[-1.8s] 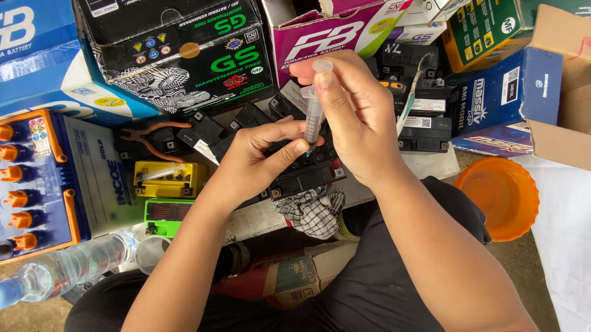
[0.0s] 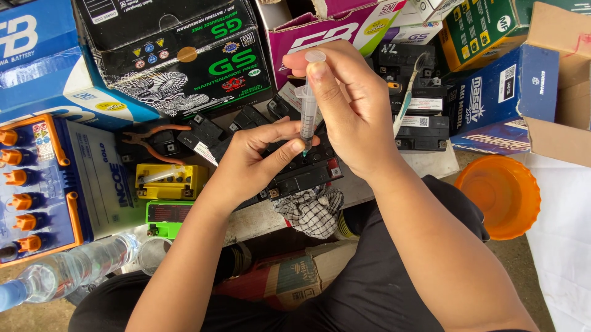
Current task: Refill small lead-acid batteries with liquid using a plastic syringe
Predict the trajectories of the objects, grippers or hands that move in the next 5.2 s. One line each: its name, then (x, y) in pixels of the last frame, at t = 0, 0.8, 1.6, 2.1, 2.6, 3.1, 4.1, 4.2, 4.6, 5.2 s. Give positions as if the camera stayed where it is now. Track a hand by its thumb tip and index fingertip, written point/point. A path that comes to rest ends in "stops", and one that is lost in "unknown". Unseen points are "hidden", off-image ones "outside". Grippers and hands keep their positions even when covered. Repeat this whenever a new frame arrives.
right hand: (313, 68)/(291, 62) (314, 63)/(294, 57) (315, 59)/(293, 53) (315, 56)/(291, 50) (315, 54)/(290, 49) (315, 52)/(290, 46) (318, 48)/(293, 39) (317, 48)/(294, 38) (317, 47)/(291, 38) (319, 45)/(297, 32)

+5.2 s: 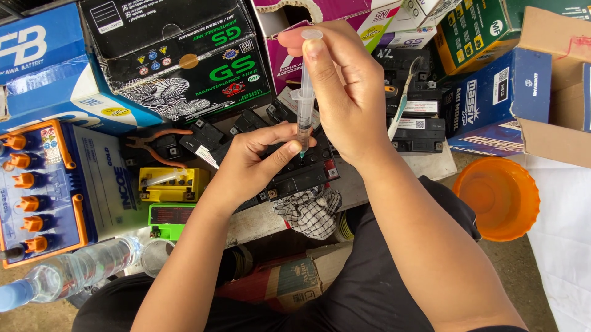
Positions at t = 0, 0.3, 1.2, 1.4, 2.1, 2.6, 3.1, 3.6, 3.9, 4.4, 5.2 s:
right hand: (310, 48)/(290, 36) (311, 45)/(289, 36) (313, 40)/(290, 32) (314, 39)/(290, 31) (316, 35)/(290, 26) (316, 34)/(292, 25) (318, 32)/(293, 21) (316, 30)/(291, 19) (315, 28)/(292, 17) (316, 26)/(294, 11) (320, 21)/outside

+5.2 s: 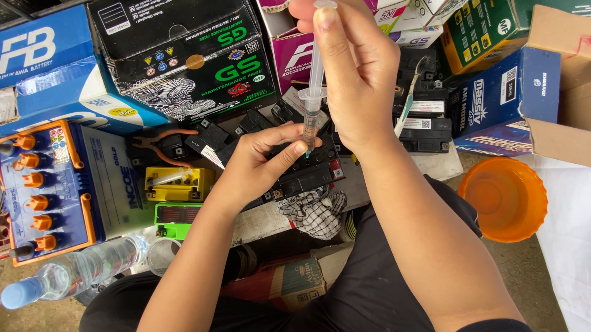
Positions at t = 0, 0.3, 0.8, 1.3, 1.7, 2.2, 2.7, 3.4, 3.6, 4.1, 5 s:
clear plastic syringe with green needle hub: (313, 98) (313, 98) (312, 99) (313, 99) (312, 98) (314, 99) (314, 98) (315, 99) (315, 99) (311, 96) (417, 296)
left hand: (303, 148)/(314, 134) (303, 148)/(314, 134) (303, 149)/(313, 135) (304, 150)/(314, 136) (303, 149)/(314, 134) (303, 149)/(314, 135) (304, 150)/(314, 135) (304, 150)/(314, 134) (304, 150)/(314, 134) (303, 147)/(313, 130) (397, 252)/(426, 230)
right hand: (323, 20)/outside (324, 20)/outside (326, 16)/outside (327, 14)/outside (327, 13)/outside (327, 14)/outside (329, 13)/outside (331, 10)/outside (329, 11)/outside (329, 33)/outside (412, 254)/(420, 244)

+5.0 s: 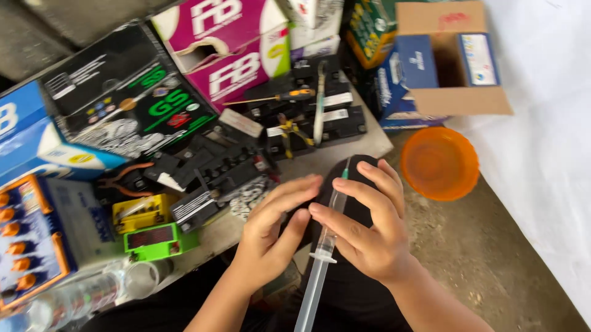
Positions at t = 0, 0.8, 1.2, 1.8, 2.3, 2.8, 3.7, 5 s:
clear plastic syringe with green needle hub: (324, 251) (442, 215) (448, 196) (463, 187) (455, 188) (449, 192) (454, 190) (448, 197)
left hand: (306, 219)/(318, 194) (432, 227)/(428, 193) (449, 213)/(438, 178) (462, 214)/(445, 167) (457, 208)/(447, 171) (458, 214)/(448, 176) (454, 202)/(443, 178) (463, 221)/(450, 181)
right hand: (319, 218)/(316, 207) (436, 200)/(447, 190) (427, 202)/(454, 182) (433, 229)/(462, 199) (440, 224)/(448, 193) (432, 218)/(443, 196) (429, 220)/(445, 196) (424, 216)/(441, 194)

